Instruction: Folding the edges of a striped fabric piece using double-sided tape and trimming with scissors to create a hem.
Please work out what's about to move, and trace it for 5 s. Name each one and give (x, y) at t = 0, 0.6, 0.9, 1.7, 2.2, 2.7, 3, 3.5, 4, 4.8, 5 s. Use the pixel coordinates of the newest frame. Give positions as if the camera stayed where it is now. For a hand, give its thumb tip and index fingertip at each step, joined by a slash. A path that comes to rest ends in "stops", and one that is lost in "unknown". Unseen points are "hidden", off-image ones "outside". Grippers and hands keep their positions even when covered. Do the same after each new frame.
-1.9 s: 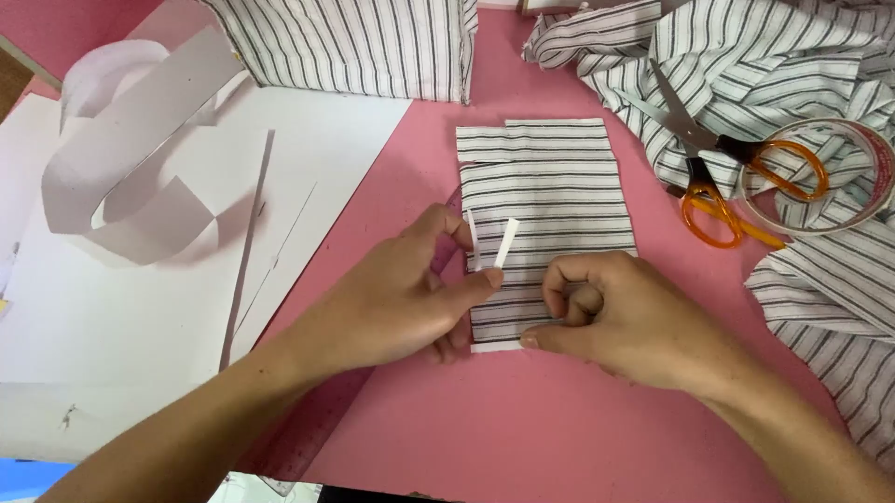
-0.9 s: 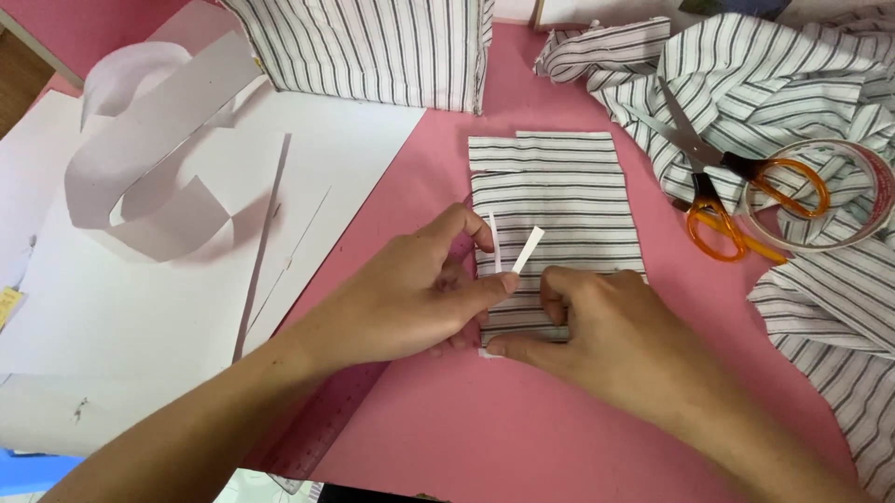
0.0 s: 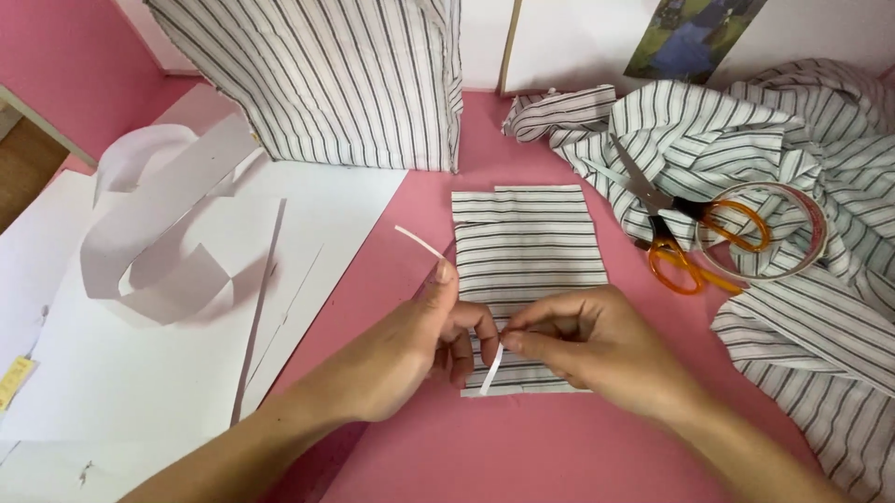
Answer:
thin white tape strip: (492, 367) (501, 293) (503, 288) (489, 339) (495, 332) (500, 337) (501, 340) (501, 345) (499, 343) (495, 344) (492, 343)
short white tape strip: (420, 242) (437, 216) (486, 261) (500, 307) (491, 287) (470, 297) (473, 295) (471, 297) (471, 299) (465, 295) (477, 299)
left hand: (439, 258)/(488, 375) (448, 252)/(483, 259) (477, 295)/(481, 261) (485, 326)/(468, 284) (482, 311)/(456, 291) (466, 320)/(452, 304) (472, 325)/(449, 307) (470, 327)/(442, 317) stops
right hand: (504, 343)/(499, 344) (552, 290)/(527, 288) (547, 295)/(518, 288) (524, 373)/(511, 323) (521, 370)/(523, 333) (540, 337)/(526, 321) (548, 340)/(523, 331) (551, 342)/(523, 335) (553, 343)/(511, 336) (556, 349)/(507, 340) (556, 353)/(508, 343)

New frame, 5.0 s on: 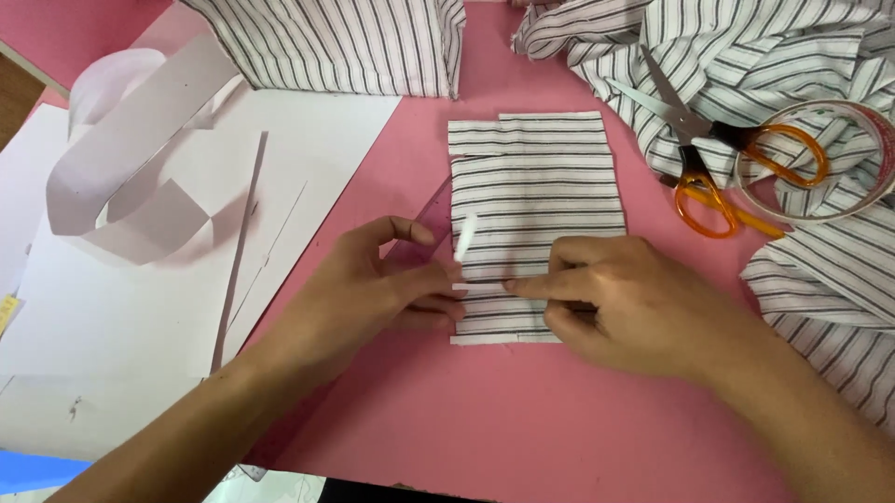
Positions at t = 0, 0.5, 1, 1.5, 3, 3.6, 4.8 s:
short white tape strip: (466, 238) (448, 190) (453, 409) (403, 228) (451, 299) (461, 309) hidden
left hand: (460, 267)/(432, 257) (431, 235)/(438, 230) (468, 396)/(485, 296) (379, 250)/(358, 248) (457, 325)/(455, 301) (460, 331)/(459, 312) (509, 331)/(551, 259)
right hand: (556, 299)/(502, 287) (548, 300)/(503, 286) (547, 300)/(506, 290) (538, 299)/(509, 291) (497, 299)/(487, 273) (499, 304)/(490, 285) (551, 236)/(526, 238)

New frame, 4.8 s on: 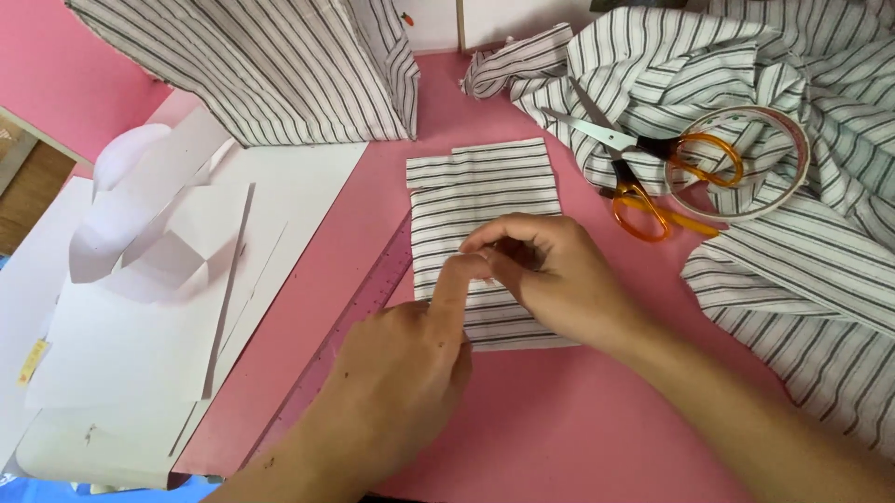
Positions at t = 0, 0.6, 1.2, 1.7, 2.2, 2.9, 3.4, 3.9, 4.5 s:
short white tape strip: hidden (460, 255) (388, 293) (390, 303) (388, 294) (381, 342) (385, 380) (327, 378) (321, 376)
left hand: (450, 341)/(482, 272) (463, 347)/(455, 267) (402, 366)/(382, 296) (397, 364)/(385, 303) (414, 351)/(390, 290) (399, 372)/(379, 339) (360, 380)/(391, 351) (351, 373)/(327, 376) (347, 375)/(320, 374)
right hand: (483, 252)/(462, 256) (482, 253)/(461, 260) (453, 329)/(432, 315) (450, 366)/(415, 348) (445, 358)/(414, 345) (446, 356)/(417, 345) (441, 358)/(412, 344) (432, 342)/(403, 339) (414, 360)/(406, 355)

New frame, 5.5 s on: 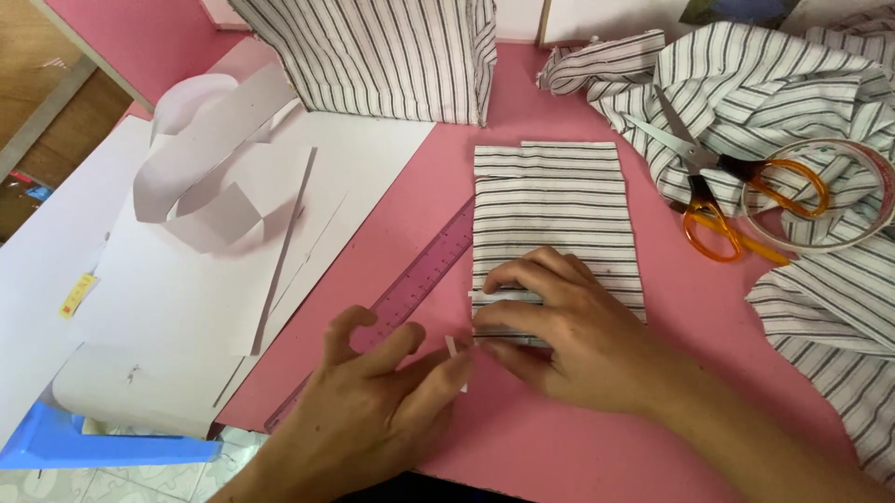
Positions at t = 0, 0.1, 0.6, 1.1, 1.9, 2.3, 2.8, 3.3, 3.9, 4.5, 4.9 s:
short white tape strip: (457, 363) (451, 360) (446, 357) (367, 358) (311, 342) (306, 347) (316, 332) (466, 293) (432, 179) (413, 182) (414, 180)
white tape backing strip: hidden hidden hidden hidden hidden hidden (536, 329) (712, 273) stops
left hand: (441, 373)/(466, 347) (430, 371)/(459, 349) (433, 378)/(451, 357) (389, 347)/(362, 372) (354, 340)/(302, 354) (347, 348)/(298, 359) (354, 348)/(316, 341) (444, 361)/(463, 307) (437, 242)/(435, 184) (421, 237)/(416, 187) (423, 232)/(419, 187)
right hand: (485, 344)/(479, 327) (482, 344)/(476, 327) (482, 341)/(476, 328) (484, 329)/(465, 336) (481, 331)/(456, 337) (476, 342)/(467, 347) (553, 332)/(547, 323) (768, 266)/(735, 226) (483, 302)/(471, 295) (464, 292)/(458, 295) (464, 289)/(458, 289)

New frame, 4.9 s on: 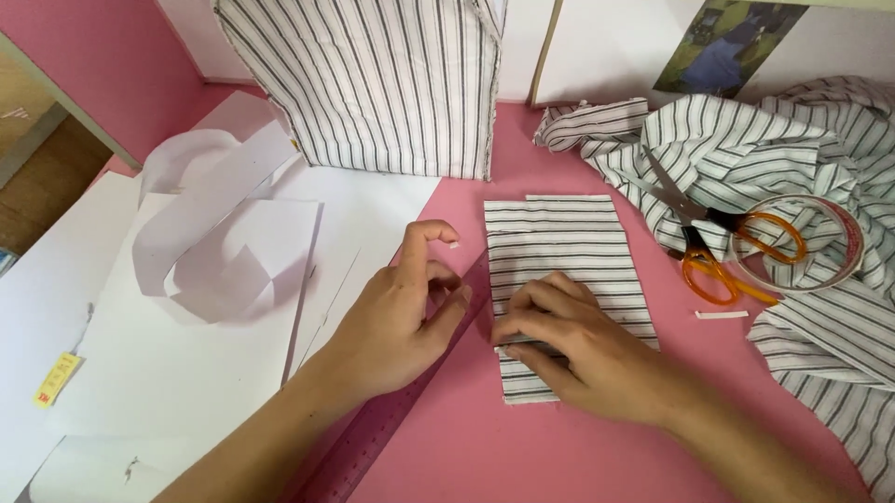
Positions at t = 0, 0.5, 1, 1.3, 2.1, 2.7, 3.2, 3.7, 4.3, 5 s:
short white tape strip: (453, 245) (461, 252) (470, 255) (469, 251) (474, 258) (428, 241) (421, 239) (396, 227) stops
left hand: (464, 295)/(458, 251) (472, 317)/(465, 256) (488, 337)/(470, 258) (494, 341)/(470, 256) (484, 334)/(473, 265) (456, 285)/(424, 238) (434, 309)/(422, 241) (417, 303)/(391, 227) (415, 297)/(388, 223) (414, 293)/(388, 224)
right hand: (507, 349)/(499, 349) (524, 352)/(504, 359) (531, 350)/(505, 353) (535, 347)/(507, 349) (537, 341)/(516, 347) (525, 337)/(503, 340) (526, 342)/(513, 356) (504, 343)/(511, 357) (528, 336)/(514, 346) (517, 340)/(510, 356)

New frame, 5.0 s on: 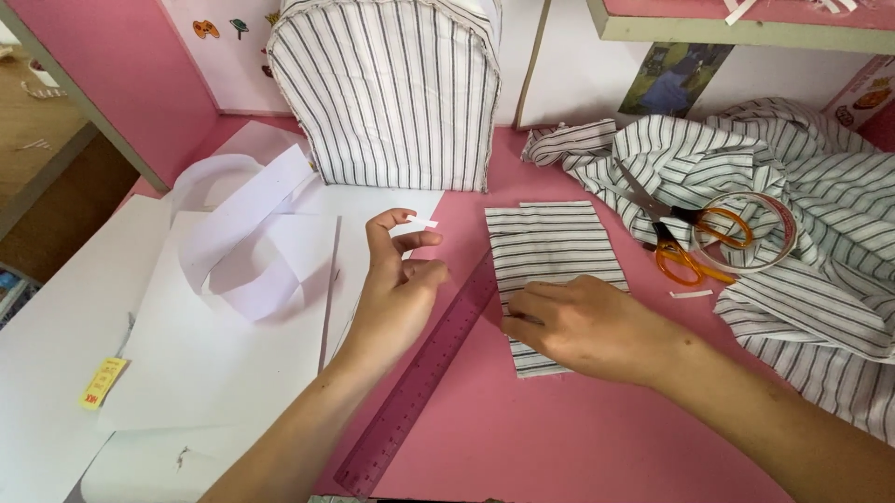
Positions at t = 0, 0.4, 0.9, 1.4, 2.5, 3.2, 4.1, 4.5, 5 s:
striped fabric piece: (558, 277) (558, 277) (558, 277) (558, 277) (558, 277) (558, 277) (591, 229) (562, 198) (568, 195)
short white tape strip: (422, 222) (417, 224) (423, 232) (422, 237) (461, 222) (474, 191) (470, 143) (482, 93) (493, 113)
left hand: (438, 279)/(412, 222) (435, 279)/(407, 223) (439, 278)/(416, 229) (436, 276)/(414, 232) (476, 275)/(460, 225) (494, 286)/(462, 191) (513, 239)/(452, 150) (556, 206)/(465, 115) (568, 229)/(479, 132)
right hand: (526, 316)/(521, 331) (516, 325)/(522, 334) (515, 319)/(513, 332) (519, 326)/(511, 333) (680, 243)/(675, 227) (629, 273)/(646, 234) (670, 241)/(637, 196) (739, 196)/(622, 193) (601, 254)/(579, 232)

